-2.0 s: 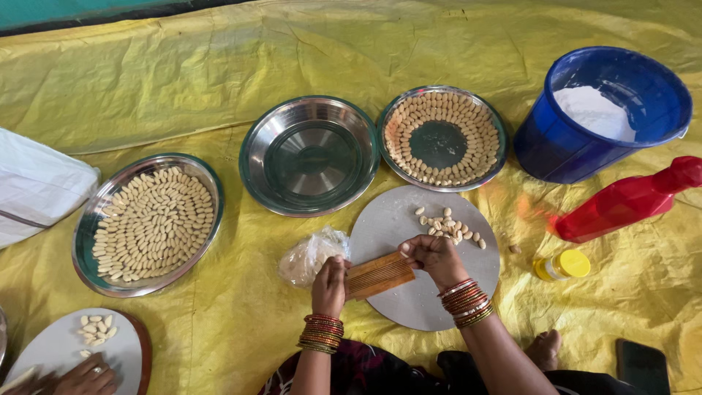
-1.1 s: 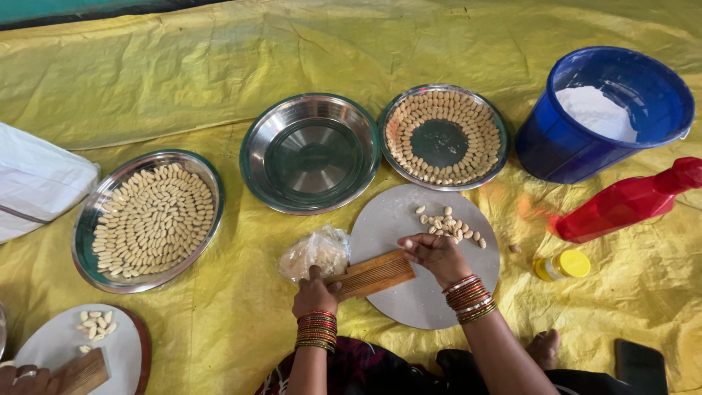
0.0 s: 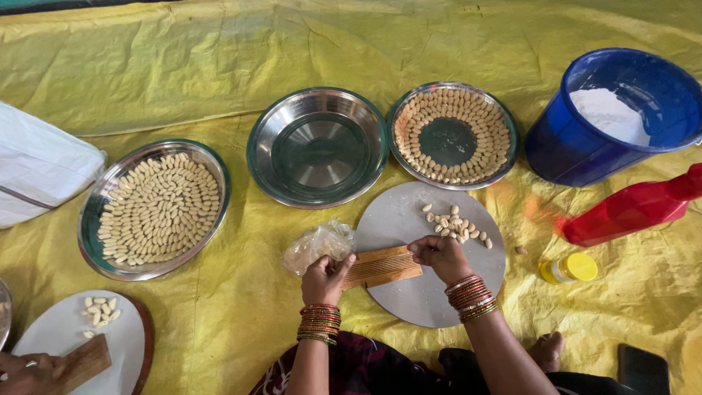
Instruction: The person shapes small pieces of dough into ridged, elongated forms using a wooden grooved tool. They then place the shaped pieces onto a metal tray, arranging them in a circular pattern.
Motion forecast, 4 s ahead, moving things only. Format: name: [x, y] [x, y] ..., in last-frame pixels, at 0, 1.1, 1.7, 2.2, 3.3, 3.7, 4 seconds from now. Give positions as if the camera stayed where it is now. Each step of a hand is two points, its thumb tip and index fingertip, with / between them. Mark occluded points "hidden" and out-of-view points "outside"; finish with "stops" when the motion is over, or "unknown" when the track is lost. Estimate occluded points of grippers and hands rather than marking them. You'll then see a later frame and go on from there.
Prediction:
grooved wooden paddle: [384, 267] [375, 263] [386, 264] [396, 264] [399, 274] [392, 272] [392, 272]
small dough piece: [412, 248] [388, 265] [397, 264] [404, 261] [443, 229] hidden hidden
left hand: [354, 255]/[338, 278] [356, 255]/[340, 275] [353, 255]/[340, 273] [354, 255]/[340, 273] [341, 267]/[330, 275] [351, 247]/[359, 237] [347, 246]/[355, 230]
right hand: [416, 251]/[411, 247] [390, 267]/[391, 261] [401, 262]/[405, 255] [409, 260]/[414, 251] [441, 243]/[441, 239] [411, 255]/[405, 240] [366, 293]/[362, 276]

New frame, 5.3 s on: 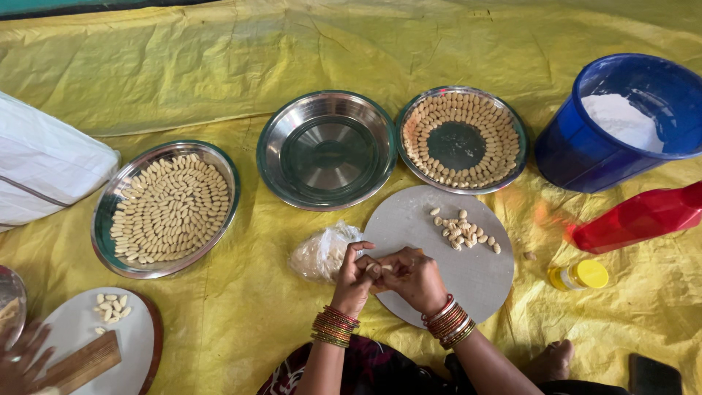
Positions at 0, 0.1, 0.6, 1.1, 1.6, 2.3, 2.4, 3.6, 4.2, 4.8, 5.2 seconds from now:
grooved wooden paddle: [380, 280] [380, 280] [380, 280] [403, 275] [398, 274] [388, 269] [384, 268] [398, 269] [404, 269] [400, 275] [398, 271]
small dough piece: hidden [386, 265] [429, 236] [440, 234] [432, 239] [410, 257] [403, 261] [409, 264] [416, 262] hidden hidden
left hand: [380, 266]/[374, 247] [381, 266]/[375, 248] [377, 273]/[378, 251] [358, 260]/[355, 270] [343, 278]/[332, 269] [371, 261]/[355, 278] [369, 260]/[355, 277] [365, 259]/[351, 276] [365, 259]/[351, 275] [359, 274]/[340, 284] [379, 273]/[381, 262]
right hand: [380, 275]/[385, 264] [383, 271]/[389, 262] [433, 239]/[429, 231] [440, 231]/[433, 233] [436, 239]/[429, 236] [416, 259]/[410, 253] [409, 263]/[404, 257] [416, 264]/[417, 258] [428, 263]/[423, 260] [437, 255]/[441, 249] [407, 270]/[404, 252]

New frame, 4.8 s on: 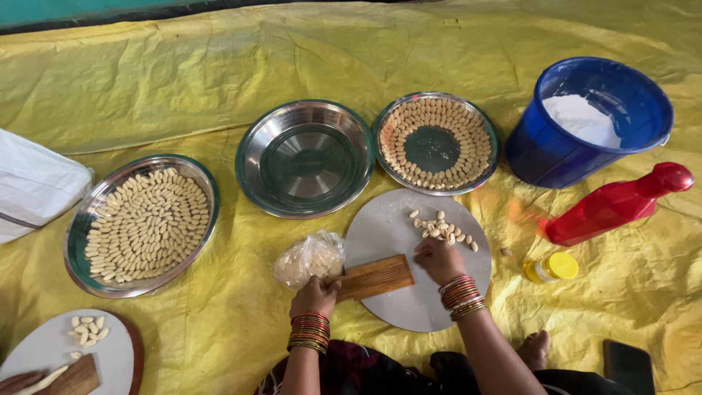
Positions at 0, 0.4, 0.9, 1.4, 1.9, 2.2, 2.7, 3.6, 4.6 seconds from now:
grooved wooden paddle: [375, 278] [372, 274] [372, 274] [372, 274] [372, 274] [372, 274] [372, 274] [371, 276] [360, 271]
small dough piece: hidden hidden hidden hidden [382, 261] [402, 247] [399, 248] [393, 259] [374, 268]
left hand: [340, 281]/[322, 291] [360, 278]/[362, 267] [363, 279]/[362, 257] [363, 273]/[347, 250] [360, 271]/[343, 245] [356, 277]/[334, 242] [343, 279]/[354, 266] [331, 279]/[311, 278] [345, 263]/[332, 280]
right hand: [416, 257]/[419, 251] [386, 273]/[382, 255] [368, 284]/[364, 278] [364, 288]/[366, 275] [383, 266]/[384, 263] [407, 247]/[402, 241] [405, 249]/[401, 245] [396, 260]/[392, 260] [377, 269]/[378, 268]

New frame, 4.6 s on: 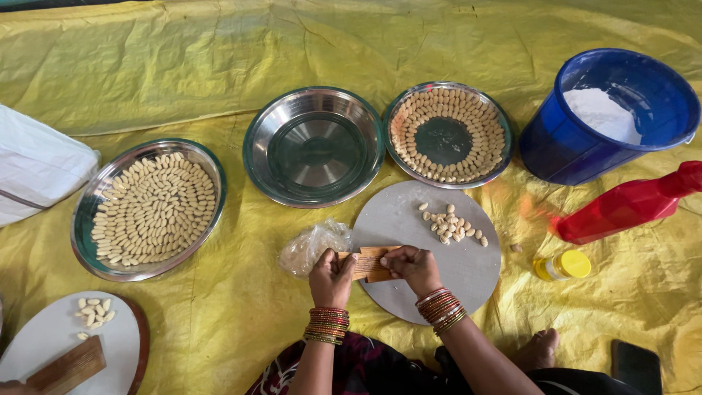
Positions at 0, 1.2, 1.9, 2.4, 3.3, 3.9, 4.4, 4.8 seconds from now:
grooved wooden paddle: [373, 264] [384, 262] [384, 266] [386, 266] stops
small dough piece: [385, 261] [396, 258] [402, 261] [421, 257] [456, 250] stops
small dough piece: hidden hidden hidden hidden hidden [383, 271] [413, 241] [414, 241]
left hand: [355, 254]/[341, 271] [352, 254]/[341, 270] [351, 260]/[337, 273] [353, 251]/[357, 248] [373, 267]/[382, 263] [374, 276]/[374, 267] [366, 265]/[370, 265] [348, 249]/[342, 270]
right hand: [386, 261]/[387, 260] [404, 258]/[404, 256] [400, 261]/[403, 256] [432, 241]/[433, 236] [378, 276]/[372, 263] [380, 281]/[381, 269] [415, 243]/[408, 235] [415, 241]/[410, 238]

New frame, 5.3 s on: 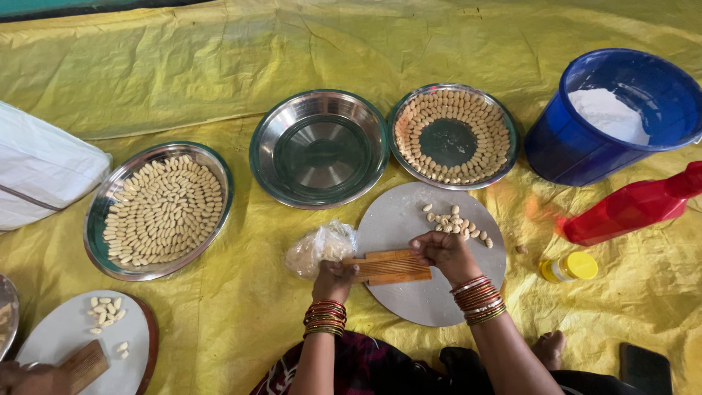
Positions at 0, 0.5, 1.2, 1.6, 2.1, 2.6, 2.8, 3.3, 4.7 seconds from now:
grooved wooden paddle: [393, 267] [384, 263] [376, 265] [381, 264] [383, 264] [382, 267] [385, 267] [387, 268] [384, 260]
small dough piece: [416, 244] [400, 257] [395, 263] [400, 264] [406, 263] [409, 263] [409, 264] hidden hidden
left hand: [357, 265]/[338, 266] [356, 257]/[345, 275] [353, 257]/[344, 274] [351, 258]/[344, 274] [352, 258]/[344, 273] [349, 261]/[339, 275] [349, 265]/[338, 278] [349, 276]/[337, 273] [376, 272]/[380, 270]
right hand: [420, 244]/[415, 245] [406, 261]/[400, 253] [396, 263]/[398, 260] [405, 263]/[406, 260] [416, 263]/[414, 261] [408, 263]/[413, 258] [427, 252]/[429, 253] [417, 261]/[420, 255] [379, 276]/[377, 267]

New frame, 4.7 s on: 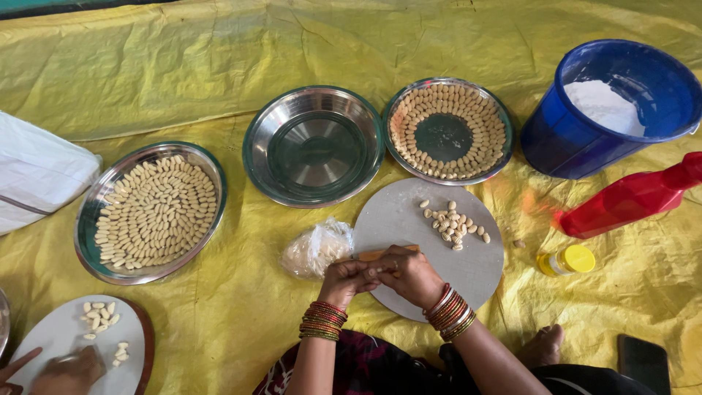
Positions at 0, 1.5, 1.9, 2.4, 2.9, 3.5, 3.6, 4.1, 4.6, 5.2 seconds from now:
small dough piece: hidden [409, 243] [409, 240] [390, 263] [393, 264] [401, 261] [402, 261] [404, 257] [468, 233] hidden
left hand: [372, 271]/[375, 269] [348, 267]/[329, 271] [353, 257]/[337, 275] [350, 254]/[344, 273] [348, 254]/[339, 274] [347, 255]/[341, 272] [346, 255]/[340, 274] [347, 258]/[339, 274] [352, 258]/[348, 262] [362, 260]/[361, 249]
right hand: [374, 275]/[372, 267] [417, 237]/[410, 238] [412, 241]/[407, 242] [391, 264]/[389, 258] [397, 264]/[397, 259] [410, 262]/[409, 258] [410, 262]/[411, 260] [398, 261]/[408, 256] [460, 235]/[471, 233] [379, 272]/[376, 269]

